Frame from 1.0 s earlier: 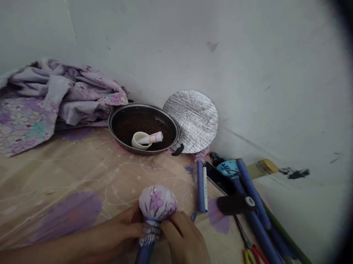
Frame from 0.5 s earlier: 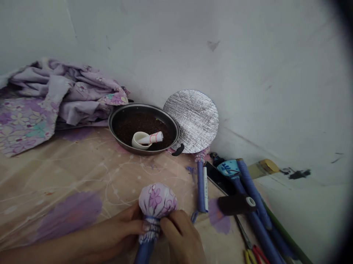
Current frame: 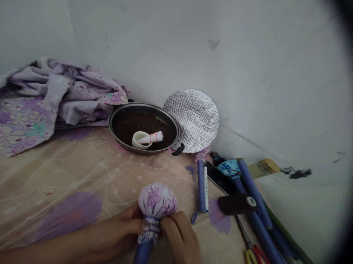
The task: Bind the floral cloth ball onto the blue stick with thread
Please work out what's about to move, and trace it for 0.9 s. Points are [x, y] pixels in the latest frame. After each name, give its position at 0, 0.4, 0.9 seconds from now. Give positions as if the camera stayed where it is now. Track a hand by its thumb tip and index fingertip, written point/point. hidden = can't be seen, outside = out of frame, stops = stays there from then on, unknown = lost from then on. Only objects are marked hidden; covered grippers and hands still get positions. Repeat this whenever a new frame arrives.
right hand: [164, 232]/[157, 228] [166, 228]/[156, 227] [165, 223]/[153, 230]

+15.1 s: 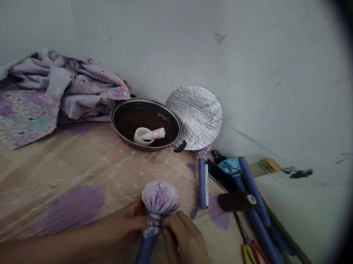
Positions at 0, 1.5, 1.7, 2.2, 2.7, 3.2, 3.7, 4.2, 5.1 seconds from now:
left hand: [155, 224]/[164, 200] [155, 227]/[164, 205] [155, 227]/[166, 203] [155, 227]/[164, 205] [157, 225]/[164, 203] [158, 224]/[164, 204] [156, 229]/[164, 210] [159, 229]/[165, 209] [160, 225]/[166, 207]

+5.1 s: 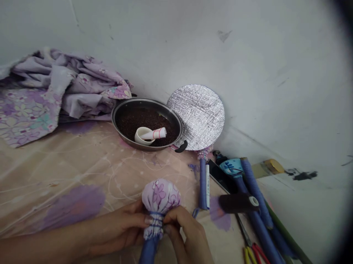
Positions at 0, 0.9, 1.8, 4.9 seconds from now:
left hand: [160, 226]/[166, 207] [155, 220]/[166, 191] [151, 236]/[165, 192] [150, 228]/[164, 203]
right hand: [169, 226]/[160, 229] [170, 224]/[162, 230] [168, 219]/[158, 231] [170, 260]/outside

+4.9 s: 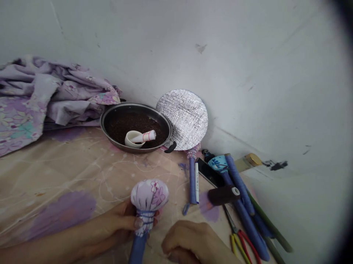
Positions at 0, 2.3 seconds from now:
left hand: [142, 226]/[156, 203] [146, 213]/[152, 194]
right hand: [159, 250]/outside [147, 249]/[141, 251]

